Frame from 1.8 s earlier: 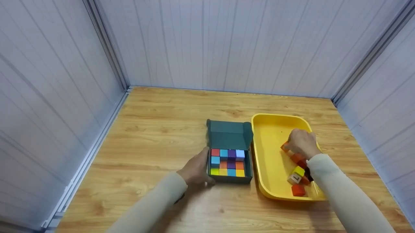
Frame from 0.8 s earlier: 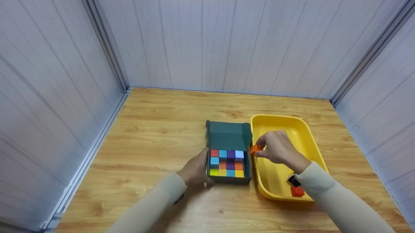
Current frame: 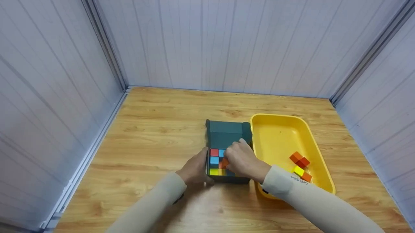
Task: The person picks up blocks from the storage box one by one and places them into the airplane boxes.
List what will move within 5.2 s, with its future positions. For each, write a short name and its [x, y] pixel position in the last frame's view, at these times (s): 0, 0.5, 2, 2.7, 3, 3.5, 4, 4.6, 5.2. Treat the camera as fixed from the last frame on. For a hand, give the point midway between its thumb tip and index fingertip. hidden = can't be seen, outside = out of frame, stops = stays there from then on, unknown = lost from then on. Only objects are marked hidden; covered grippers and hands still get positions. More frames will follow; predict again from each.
orange block: [296, 157] [296, 157] [296, 157] [294, 157] [293, 157] [284, 152] [268, 152] [242, 159] [231, 162]
right hand: [223, 162] [219, 158] [280, 143] [295, 156] [296, 157] [283, 152] [266, 153] [240, 160] [229, 160]

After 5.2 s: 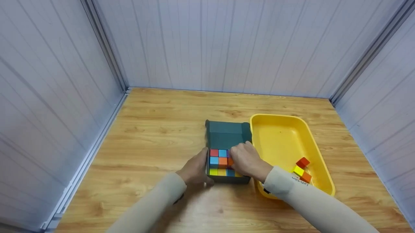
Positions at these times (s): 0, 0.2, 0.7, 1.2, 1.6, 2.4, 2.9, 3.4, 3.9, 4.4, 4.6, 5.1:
red block: [303, 163] [303, 163] [303, 163] [303, 163] [303, 163] [301, 164] [300, 163] [294, 155] [275, 153] [255, 156] [248, 159] [239, 162]
right hand: [229, 160] [228, 159] [230, 157] [253, 148] [278, 150] [301, 159] [301, 159] [296, 154] [273, 152] [253, 157] [246, 160] [236, 161]

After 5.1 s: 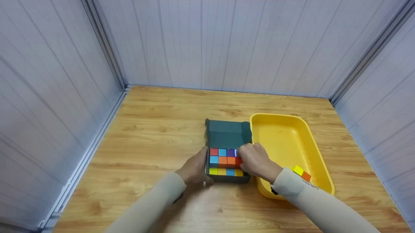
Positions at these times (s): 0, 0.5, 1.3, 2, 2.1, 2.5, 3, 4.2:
yellow block: [298, 170] [298, 170] [298, 170] [298, 170] [298, 170] [296, 170] [295, 170] [262, 156]
right hand: [236, 160] [235, 160] [267, 155] [298, 164] [299, 164] [298, 168] [297, 169] [262, 157]

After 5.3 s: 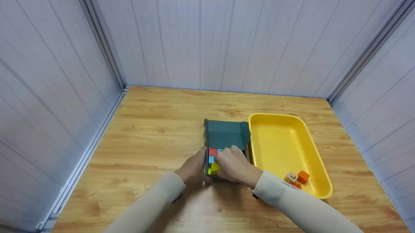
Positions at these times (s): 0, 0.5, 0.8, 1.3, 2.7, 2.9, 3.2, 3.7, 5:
wooden block with printed character: [291, 177] [291, 177] [291, 177] [291, 177] [289, 178] [287, 173] [279, 165] [256, 162] [221, 168]
right hand: [215, 166] [211, 165] [219, 162] [258, 162] [289, 175] [290, 170] [283, 165] [256, 163] [216, 167]

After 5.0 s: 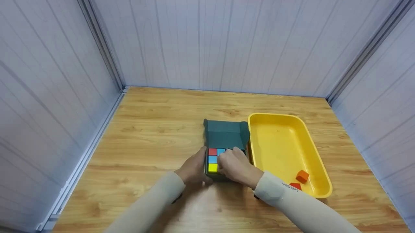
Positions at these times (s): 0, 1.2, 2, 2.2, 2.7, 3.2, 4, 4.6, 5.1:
orange block: [302, 176] [302, 176] [301, 177] [300, 177] [300, 177] [296, 172] [258, 161] [233, 167] [229, 168]
right hand: [216, 167] [270, 164] [301, 172] [301, 172] [300, 172] [296, 168] [258, 162] [232, 166] [226, 166]

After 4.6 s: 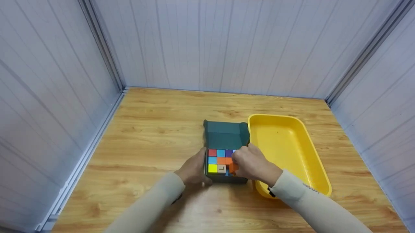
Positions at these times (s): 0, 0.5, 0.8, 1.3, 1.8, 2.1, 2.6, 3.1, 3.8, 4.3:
red block: [294, 190] [294, 190] [294, 190] [294, 190] [294, 190] [294, 190] [294, 191] [290, 183] [264, 166] [242, 168]
right hand: [232, 167] [226, 167] [230, 164] [254, 164] [280, 173] [289, 180] [294, 188] [290, 178] [261, 168] [240, 169]

